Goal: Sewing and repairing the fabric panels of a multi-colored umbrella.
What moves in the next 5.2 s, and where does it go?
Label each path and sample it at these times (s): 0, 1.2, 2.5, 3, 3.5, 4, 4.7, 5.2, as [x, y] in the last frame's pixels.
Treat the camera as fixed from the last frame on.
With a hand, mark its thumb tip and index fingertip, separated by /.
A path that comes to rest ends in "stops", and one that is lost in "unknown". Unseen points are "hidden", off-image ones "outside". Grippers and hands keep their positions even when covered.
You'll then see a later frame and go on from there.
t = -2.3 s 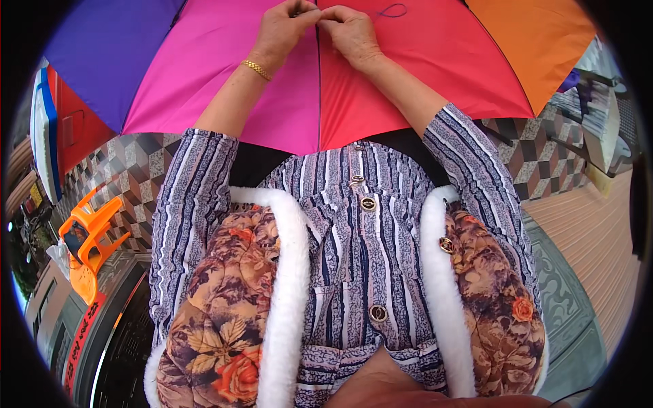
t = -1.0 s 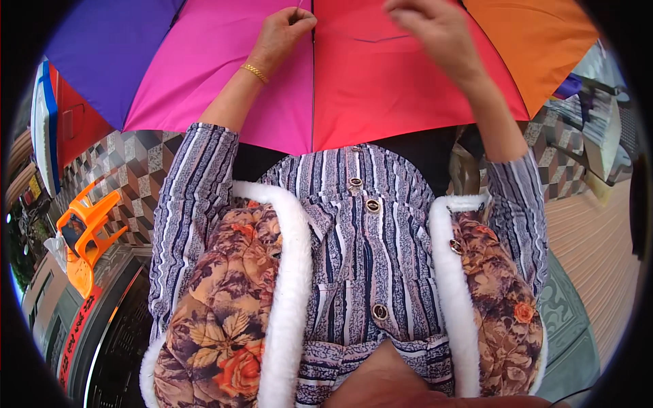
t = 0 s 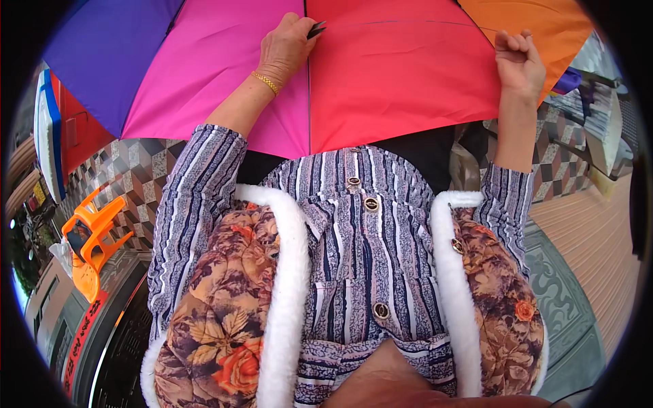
multi-colored umbrella: [311, 66] [311, 44] [327, 33] [321, 42] [332, 51] [337, 58] [333, 63] [335, 64]
small black thread snips: [315, 30] [298, 34] [214, 37] outside outside outside outside outside
sewing needle with purple thread: [496, 33] [365, 129] [408, 139] [386, 45] outside outside outside outside
left hand: [315, 33]/[310, 25] [305, 39]/[291, 33] [220, 41]/[216, 42] outside outside outside outside outside
right hand: [530, 39]/[529, 39] [379, 148]/[375, 134] [415, 177]/[412, 176] [385, 25]/[375, 24] outside outside outside outside

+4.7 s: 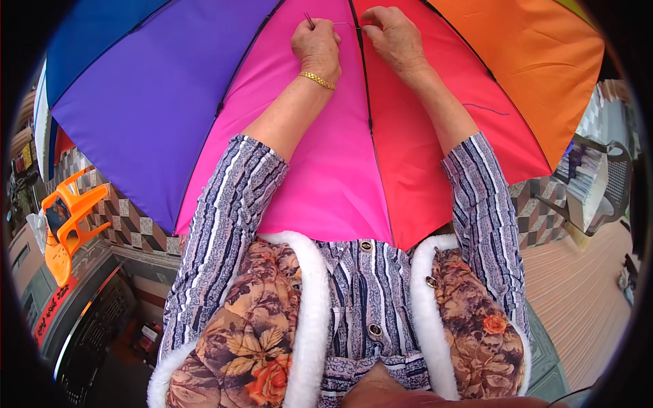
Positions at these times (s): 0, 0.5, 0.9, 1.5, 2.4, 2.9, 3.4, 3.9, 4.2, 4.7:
small black thread snips: [310, 22] [321, 24] [327, 22] [333, 21] [321, 24] [320, 25] [333, 17] [320, 25] [322, 23] [334, 17]
sewing needle with purple thread: [343, 23] [348, 23] [352, 21] [358, 21] [370, 19] [360, 25] [354, 20] [349, 24] [349, 23] [358, 20]
left hand: [332, 20]/[330, 23] [340, 21]/[337, 25] [343, 20]/[342, 26] [350, 19]/[348, 25] [342, 26]/[338, 25] [340, 25]/[335, 24] [345, 21]/[345, 23] [338, 25]/[336, 28] [338, 25]/[336, 28] [347, 19]/[346, 24]
right hand: [367, 26]/[366, 17] [372, 28]/[372, 17] [370, 21]/[366, 13] [371, 18]/[367, 16] [388, 21]/[383, 18] [377, 25]/[370, 22] [369, 20]/[360, 15] [376, 33]/[374, 30] [374, 37]/[372, 31] [382, 29]/[382, 24]

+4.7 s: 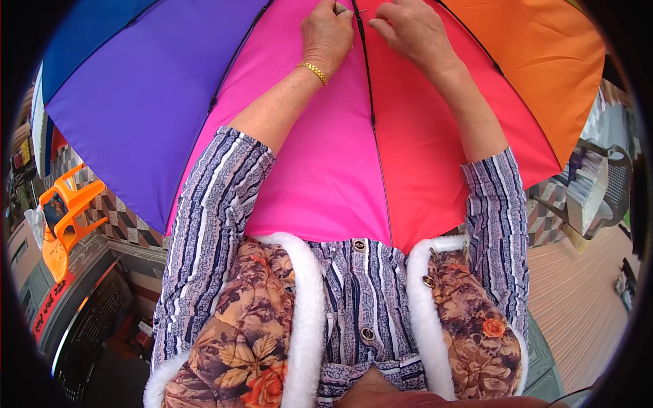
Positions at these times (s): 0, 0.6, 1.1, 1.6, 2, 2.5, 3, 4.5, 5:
multi-colored umbrella: [342, 102] [352, 101] [355, 97] [351, 103] [359, 103] [346, 104] [346, 19] [337, 77] [338, 88]
small black thread snips: [336, 7] [347, 6] [355, 7] [365, 7] [354, 8] [340, 9] [327, 11] outside [345, 1]
sewing needle with purple thread: [361, 11] [369, 6] [481, 20] [529, 44] [495, 32] [442, 22] [520, 29] [398, 6] [493, 45]
left hand: [350, 10]/[348, 15] [362, 10]/[360, 15] [368, 7]/[360, 1] [367, 3]/outside [395, 3]/[393, 7] outside/[341, 1] [343, 16]/[327, 13] [352, 1]/[349, 5] [355, 7]/[347, 7]
right hand: [386, 21]/[386, 16] [382, 6]/[385, 10] [512, 15]/[513, 15] [556, 48]/[558, 57] [376, 16]/[371, 8] [480, 15]/[481, 16] [546, 45]/[544, 44] [407, 12]/[403, 11] [511, 33]/[510, 35]

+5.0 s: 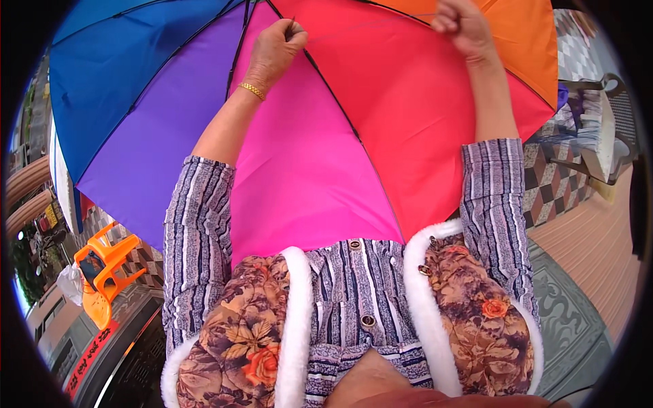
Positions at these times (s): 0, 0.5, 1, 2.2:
small black thread snips: [290, 30] [325, 34] [311, 35] [262, 22]
sewing needle with purple thread: [431, 14] [471, 14] [523, 11] [385, 69]
left hand: [299, 31]/[294, 34] [324, 32]/[311, 30] [317, 41]/[304, 34] outside
right hand: outside [510, 2]/[511, 1] [564, 24]/[565, 23] [397, 67]/[399, 69]

